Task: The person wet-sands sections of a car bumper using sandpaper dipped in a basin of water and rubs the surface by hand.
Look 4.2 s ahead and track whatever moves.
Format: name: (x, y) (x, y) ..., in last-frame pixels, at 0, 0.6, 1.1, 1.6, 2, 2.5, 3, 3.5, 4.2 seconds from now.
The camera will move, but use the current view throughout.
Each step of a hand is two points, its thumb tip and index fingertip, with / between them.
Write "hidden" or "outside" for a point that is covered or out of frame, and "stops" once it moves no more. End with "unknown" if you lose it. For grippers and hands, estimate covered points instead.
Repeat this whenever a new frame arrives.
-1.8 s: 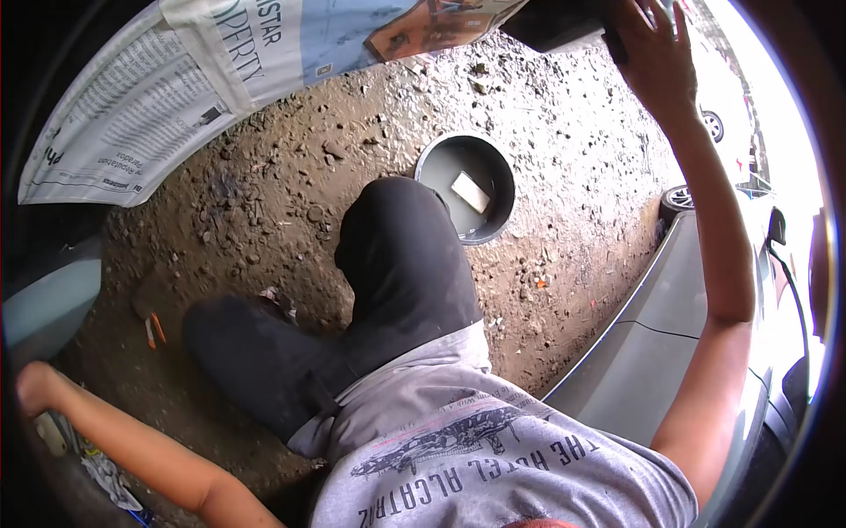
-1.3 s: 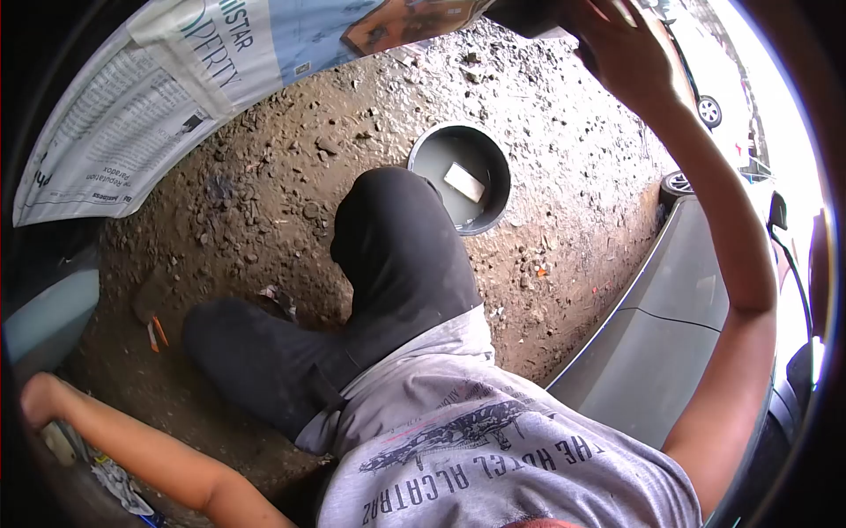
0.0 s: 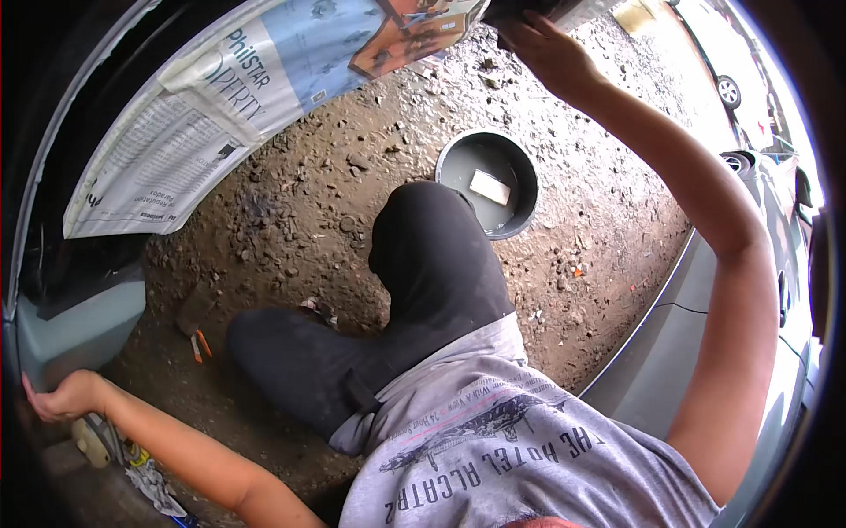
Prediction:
dark sandpaper sheet: (508, 24) (503, 24) (513, 36) (559, 23) (547, 18) (519, 103) (508, 126) (498, 149) (486, 27)
right hand: (527, 55)/(505, 32) (524, 45)/(512, 36) (530, 62)/(509, 35) (598, 48)/(548, 20) (580, 46)/(541, 17) (523, 128)/(523, 101) (461, 193)/(461, 192) (509, 152)/(499, 143) (491, 8)/(463, 25)

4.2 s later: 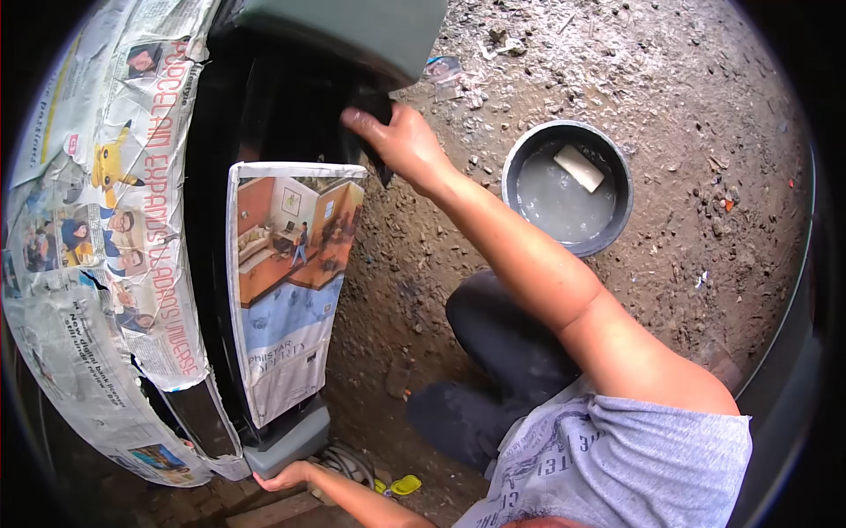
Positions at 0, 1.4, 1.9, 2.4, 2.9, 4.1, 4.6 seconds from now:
dark sandpaper sheet: (373, 121) (382, 100) (367, 153) (369, 126) (368, 174) (376, 126) (360, 105)
right hand: (343, 120)/(363, 135) (360, 99)/(362, 97) (341, 174)/(374, 139) (346, 125)/(371, 105) (353, 157)/(352, 164) (379, 117)/(372, 110) (357, 128)/(354, 95)

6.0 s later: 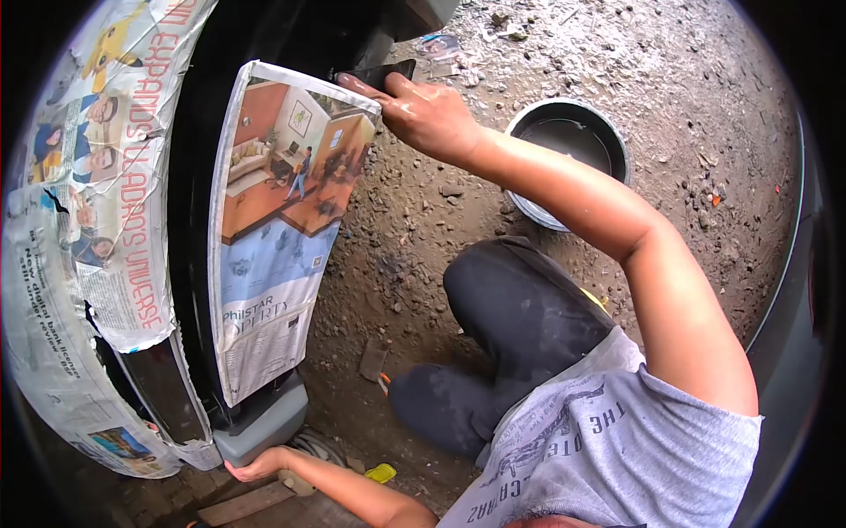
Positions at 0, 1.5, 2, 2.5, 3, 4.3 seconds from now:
right hand: (390, 107)/(339, 88) (376, 176)/(321, 172) (346, 235)/(296, 253) (323, 290)/(282, 302) (303, 296)/(277, 311) (409, 40)/(370, 64)

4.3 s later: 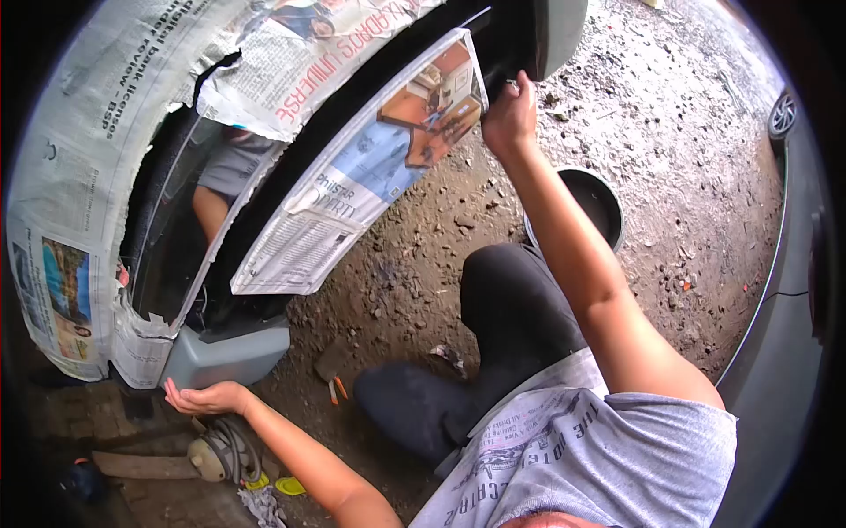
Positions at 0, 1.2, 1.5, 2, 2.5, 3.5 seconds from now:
dark sandpaper sheet: (504, 90) (561, 19) (540, 46) (505, 25) (502, 22) (400, 170)
right hand: (525, 78)/(494, 81) (550, 12)/(562, 11) (520, 38)/(558, 30) (487, 18)/(488, 22) (488, 12)/(494, 18) (418, 144)/(354, 137)

